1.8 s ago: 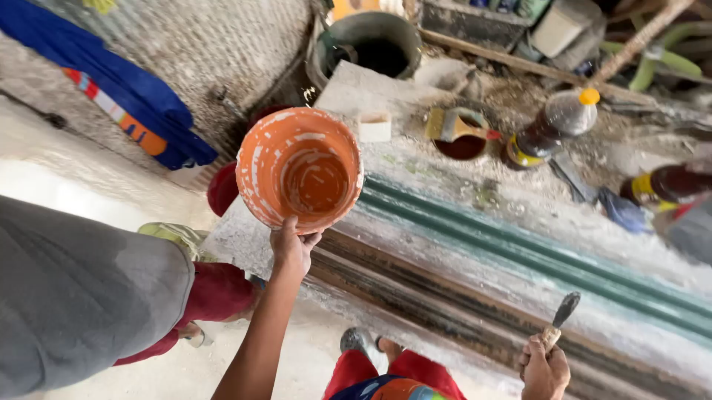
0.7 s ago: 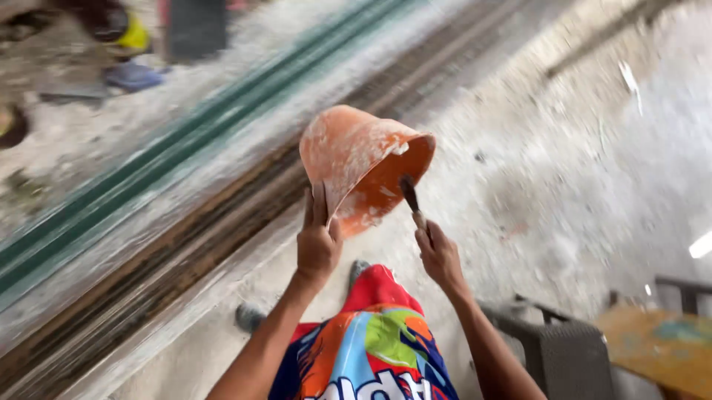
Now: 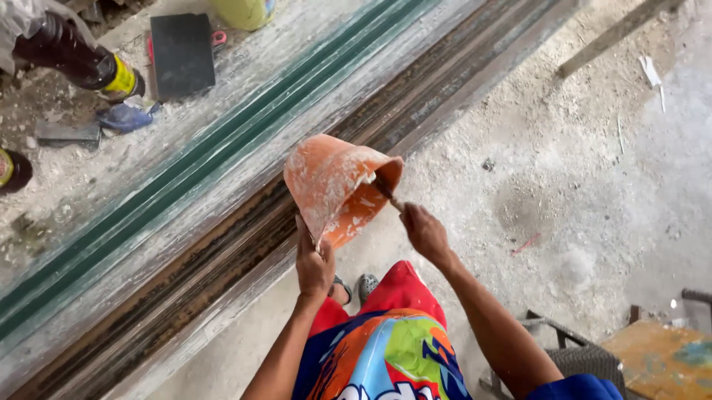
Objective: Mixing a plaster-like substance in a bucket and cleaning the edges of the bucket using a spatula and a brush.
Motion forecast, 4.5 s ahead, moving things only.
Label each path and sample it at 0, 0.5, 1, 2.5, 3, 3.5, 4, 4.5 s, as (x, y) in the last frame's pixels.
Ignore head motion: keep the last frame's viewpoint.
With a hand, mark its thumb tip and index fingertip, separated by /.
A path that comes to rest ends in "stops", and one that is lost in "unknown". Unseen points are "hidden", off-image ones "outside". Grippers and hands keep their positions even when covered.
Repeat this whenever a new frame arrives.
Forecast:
orange plastic bucket: (339, 187) (358, 187) (358, 195) (387, 165) (350, 189) (338, 198) (335, 209) (336, 213)
metal spatula with wooden handle: (389, 196) (405, 193) (392, 224) (469, 193) (370, 229) (375, 221) (351, 259) (366, 245)
left hand: (322, 233)/(303, 210) (359, 241)/(332, 225) (357, 250)/(324, 238) (378, 220)/(387, 216) (345, 247)/(314, 230) (336, 251)/(304, 238) (334, 262)/(304, 252) (334, 257)/(309, 249)
right hand: (402, 214)/(404, 206) (421, 210)/(423, 208) (420, 243)/(415, 235) (472, 220)/(476, 207) (391, 240)/(391, 236) (390, 237)/(392, 249) (371, 267)/(367, 277) (383, 243)/(389, 253)

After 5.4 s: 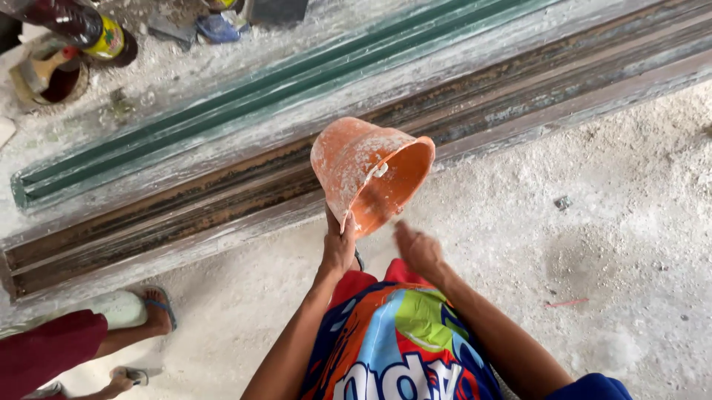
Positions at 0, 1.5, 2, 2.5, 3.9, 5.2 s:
orange plastic bucket: (368, 172) (354, 172) (355, 172) (355, 177) (383, 170) (393, 172)
metal spatula with wooden handle: (386, 209) (369, 218) (380, 208) (387, 200) (407, 176) (378, 209)
left hand: (350, 212)/(328, 192) (337, 211)/(316, 195) (336, 222)/(314, 202) (334, 223)/(329, 211) (358, 209)/(326, 186) (366, 205)/(334, 183)
right hand: (406, 231)/(407, 216) (387, 227)/(390, 234) (389, 234)/(394, 239) (389, 233)/(392, 231) (407, 201)/(403, 187) (386, 226)/(388, 231)

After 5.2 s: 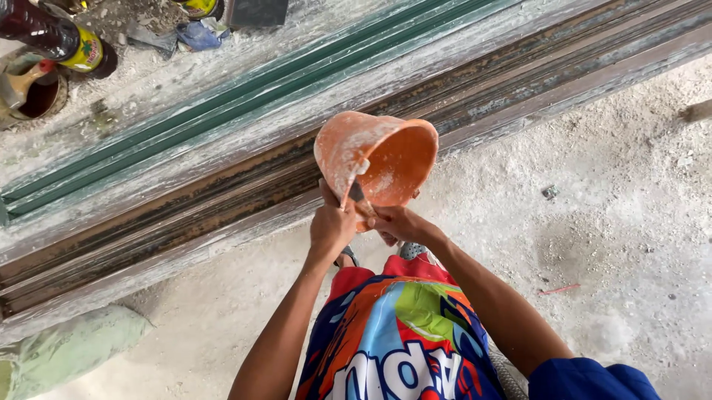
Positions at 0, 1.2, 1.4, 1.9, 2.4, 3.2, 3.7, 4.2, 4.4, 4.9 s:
orange plastic bucket: (375, 164) (352, 161) (364, 161) (363, 156) (369, 157) (372, 145) (366, 122) (366, 135) (374, 151) (367, 159)
metal spatula with wooden handle: (362, 202) (362, 210) (366, 220) (398, 200) (375, 225) (405, 187) (379, 200) (447, 162) (427, 175) (397, 184)
left hand: (350, 200)/(315, 180) (343, 208)/(344, 206) (345, 207)/(341, 205) (344, 206)/(346, 203) (347, 203)/(328, 186) (353, 184)/(366, 183) (350, 183)/(355, 177) (352, 194)/(364, 188) (347, 197)/(334, 174) (342, 211)/(321, 189)
right hand: (372, 219)/(373, 224) (380, 239)/(376, 227) (380, 243)/(376, 229) (401, 234)/(400, 222) (399, 248)/(401, 242) (402, 226)/(405, 211) (394, 227)/(397, 210) (438, 197)/(449, 184) (432, 208)/(443, 199) (397, 217)/(401, 222)

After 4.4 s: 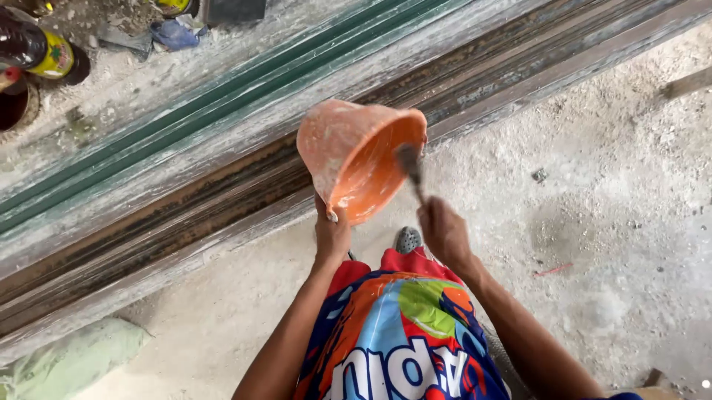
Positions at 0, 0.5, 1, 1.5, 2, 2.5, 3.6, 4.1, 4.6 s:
orange plastic bucket: (359, 157) (354, 164) (352, 167) (356, 172) (360, 169) (357, 166) (361, 157) (361, 151) (331, 135)
metal spatula with wooden handle: (414, 176) (386, 186) (350, 235) (385, 207) (357, 229) (370, 209) (397, 187) (364, 221) (414, 174)
left hand: (337, 205)/(322, 183) (333, 218)/(311, 198) (334, 217)/(311, 203) (346, 224)/(326, 199) (341, 216)/(319, 197) (338, 212)/(335, 201) (330, 200)/(333, 198) (327, 192)/(321, 184) (325, 184)/(343, 182)
right hand: (422, 208)/(432, 198) (389, 219)/(393, 225) (371, 242)/(366, 250) (387, 236)/(391, 232) (371, 244)/(378, 241) (385, 234)/(392, 230) (401, 225)/(409, 218) (381, 249)/(376, 239) (406, 199)/(417, 200)

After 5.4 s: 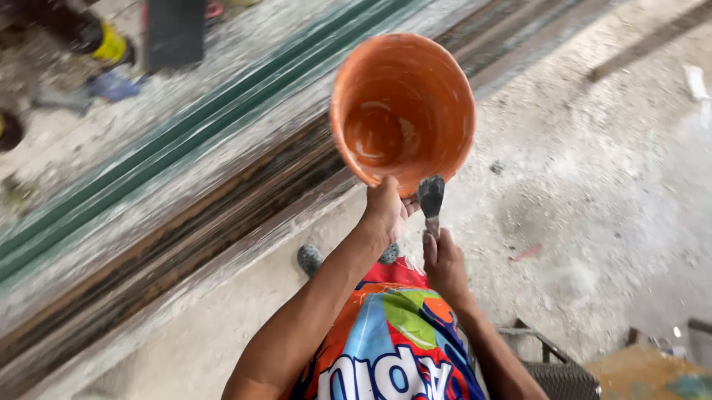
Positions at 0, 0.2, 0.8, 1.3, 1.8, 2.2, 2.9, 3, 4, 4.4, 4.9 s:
orange plastic bucket: (403, 114) (433, 105) (457, 161) (459, 159) (462, 170) (369, 163) (348, 174) (350, 174) (345, 181) (349, 176) (344, 184)
metal spatula with wooden handle: (432, 209) (516, 223) (516, 263) (530, 276) (510, 236) (413, 166) (332, 213) (347, 187) (343, 183) (369, 160) (359, 166)
left hand: (394, 178)/(399, 171) (415, 170)/(408, 163) (451, 183)/(450, 189) (444, 204)/(450, 205) (418, 209)/(414, 195) (340, 210)/(323, 181) (322, 215)/(294, 182) (322, 213)/(293, 181) (318, 222)/(289, 191) (321, 217)/(293, 184) (310, 214)/(272, 191)
right hand: (433, 247)/(433, 254) (476, 256)/(469, 252) (491, 275)/(496, 280) (504, 297)/(501, 300) (497, 270)/(492, 274) (415, 190)/(421, 175) (345, 224)/(339, 221) (355, 209)/(352, 202) (348, 199)/(356, 179) (373, 177)/(371, 155) (367, 191)/(363, 168)

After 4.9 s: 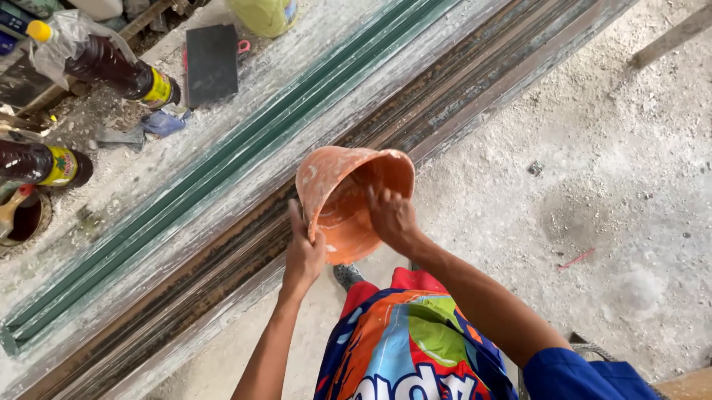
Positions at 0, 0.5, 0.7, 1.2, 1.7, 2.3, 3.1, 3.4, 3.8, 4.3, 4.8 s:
orange plastic bucket: (353, 200) (341, 198) (350, 197) (340, 192) (352, 187) (353, 190) (351, 185) (351, 184) (346, 194) (343, 191) (334, 191)
metal spatula with wooden handle: (367, 181) (357, 175) (344, 211) (324, 229) (370, 189) (345, 218) (384, 182) (384, 190) (377, 209) (347, 233) (372, 209)
left hand: (320, 231)/(283, 210) (312, 230)/(275, 202) (327, 242)/(301, 211) (327, 247)/(296, 221) (328, 235)/(298, 203) (332, 228)/(302, 201) (333, 230)/(303, 198) (334, 231)/(302, 201) (333, 234)/(302, 208) (328, 236)/(296, 213) (330, 238)/(321, 227)
right hand: (377, 205)/(371, 183) (369, 204)/(364, 191) (349, 231)/(343, 215) (333, 239)/(325, 233) (369, 220)/(363, 210) (350, 238)/(350, 244) (390, 219)/(387, 205) (391, 227)/(392, 211) (388, 237)/(383, 219) (369, 252)/(359, 239) (382, 246)/(381, 230)

